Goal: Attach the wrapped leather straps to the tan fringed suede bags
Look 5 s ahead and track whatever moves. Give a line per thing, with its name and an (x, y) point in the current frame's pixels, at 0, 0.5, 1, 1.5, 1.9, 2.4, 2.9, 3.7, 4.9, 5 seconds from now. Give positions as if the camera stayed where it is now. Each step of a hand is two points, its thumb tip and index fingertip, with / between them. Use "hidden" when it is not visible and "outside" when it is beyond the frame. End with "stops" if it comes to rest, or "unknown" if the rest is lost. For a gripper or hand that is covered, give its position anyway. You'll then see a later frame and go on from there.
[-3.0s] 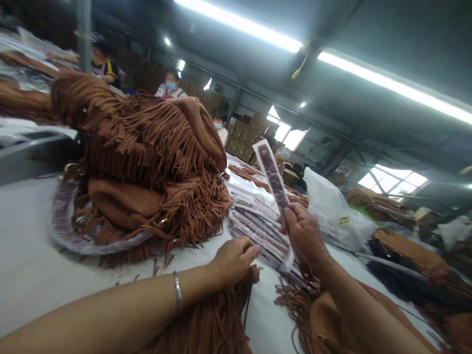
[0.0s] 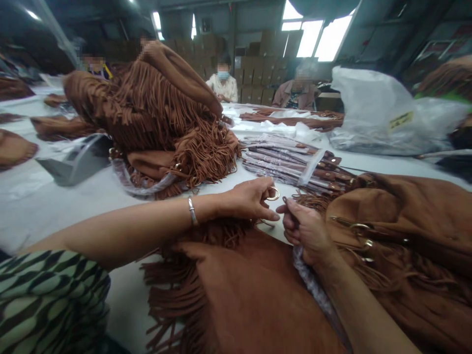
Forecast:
tan fringed suede bag: (243, 290) (242, 289) (235, 280) (237, 297) (240, 296) (244, 297) (244, 299) stops
plastic-wrapped leather strap: (313, 285) (304, 282) (295, 271) (311, 288) (310, 287) (312, 287) (318, 288) (317, 293) (307, 290) (306, 288)
left hand: (281, 218)/(271, 198) (274, 219)/(264, 206) (269, 218)/(275, 203) (273, 222)/(273, 211) (274, 218)/(280, 202) (273, 222)/(270, 207) (274, 227)/(269, 216) (271, 232)/(265, 225) (272, 236)/(270, 221) (273, 232)/(271, 215)
right hand: (285, 197)/(280, 211) (274, 208)/(280, 211) (268, 206)/(275, 212) (275, 213)/(285, 218) (272, 209)/(283, 215) (270, 208)/(281, 214) (284, 194)/(283, 214) (273, 208)/(282, 221) (272, 218)/(276, 236) (269, 220)/(273, 237)

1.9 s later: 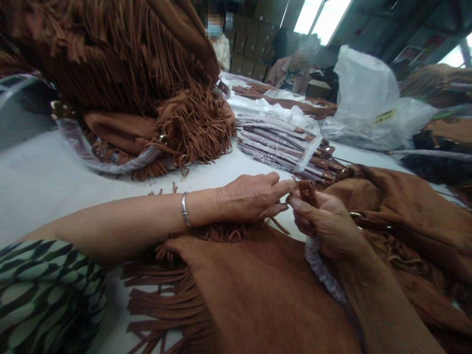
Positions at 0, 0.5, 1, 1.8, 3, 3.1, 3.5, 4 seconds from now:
tan fringed suede bag: (247, 290) (247, 288) (246, 288) (249, 293) (248, 292) (248, 290) (250, 286) (246, 266)
plastic-wrapped leather strap: (331, 283) (329, 282) (333, 280) (329, 284) (326, 286) (324, 283) (326, 284) (338, 251)
left hand: (283, 207)/(290, 189) (279, 210)/(276, 195) (279, 216)/(272, 203) (278, 222)/(268, 213) (280, 226)/(274, 209) (281, 222)/(275, 202) (278, 214)/(283, 197) (280, 175)/(278, 181)
right hand: (287, 199)/(295, 204) (283, 197)/(291, 203) (299, 182)/(291, 202) (283, 196)/(288, 210) (286, 209)/(284, 226) (282, 211)/(281, 227) (282, 201)/(281, 218) (313, 201)/(299, 202)

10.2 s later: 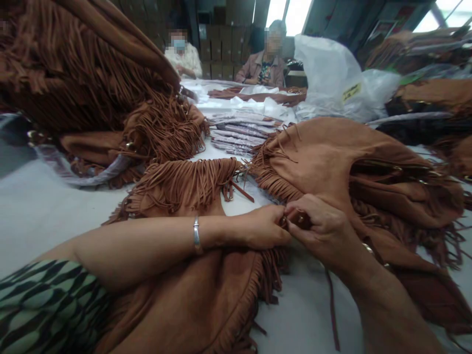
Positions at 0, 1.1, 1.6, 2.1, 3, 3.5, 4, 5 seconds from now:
tan fringed suede bag: (195, 275) (193, 278) (194, 279) (191, 283) (186, 283) (178, 287) (177, 279) (179, 278)
plastic-wrapped leather strap: (284, 209) (297, 224) (301, 226) (300, 224) (291, 214) (281, 205) (283, 206) (283, 211)
left hand: (285, 238)/(291, 233) (282, 222)/(303, 212) (276, 214)/(295, 220) (277, 207)/(287, 223) (275, 210)/(283, 224) (269, 216)/(269, 234) (268, 215)/(267, 234) (269, 223)/(267, 239)
right hand: (289, 220)/(287, 220) (301, 211)/(299, 216) (320, 193)/(309, 208) (318, 195)/(302, 210) (294, 223)/(299, 241) (281, 227)/(286, 233) (278, 229)/(282, 236) (279, 237)/(282, 245)

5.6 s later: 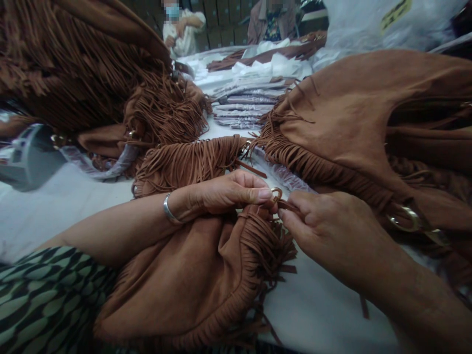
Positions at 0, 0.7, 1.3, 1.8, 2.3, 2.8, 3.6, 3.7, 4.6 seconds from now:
tan fringed suede bag: (195, 251) (189, 249) (190, 223) (181, 248) (170, 277) (185, 257) (190, 267) stops
plastic-wrapped leather strap: (294, 183) (286, 180) hidden hidden (262, 180) (284, 172) (297, 185) (298, 186) (291, 188)
left hand: (277, 194)/(276, 209) (268, 195)/(267, 207) (266, 199)/(277, 214) unknown

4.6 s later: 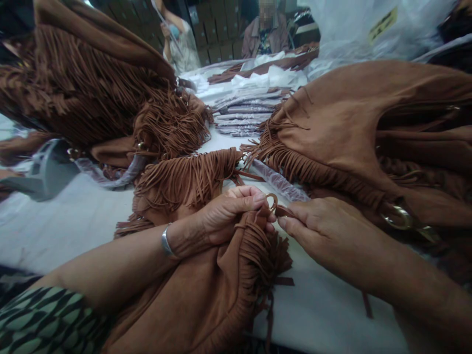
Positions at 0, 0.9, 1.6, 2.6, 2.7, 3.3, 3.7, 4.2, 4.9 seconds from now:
tan fringed suede bag: (199, 267) (200, 272) (196, 270) (187, 268) (188, 267) (181, 268) (184, 271) (184, 294) (164, 270)
plastic-wrapped leather strap: (289, 191) (290, 193) (287, 191) (285, 183) (286, 183) (275, 178) (275, 182) (278, 195) (250, 189)
left hand: (265, 198)/(259, 204) (269, 204)/(257, 206) (267, 207)/(254, 208) (259, 194)/(254, 200) (260, 196)/(255, 202) (258, 201)/(252, 207) (271, 207)/(262, 213) (284, 220)/(272, 242) (264, 223)/(254, 233)
right hand: (286, 218)/(297, 238) (283, 223)/(295, 242) (277, 218)/(287, 238) (276, 209)/(281, 219) (275, 209)/(281, 220) (273, 207)/(272, 215) (277, 215)/(295, 233) (286, 228)/(322, 250) (273, 208)/(295, 231)

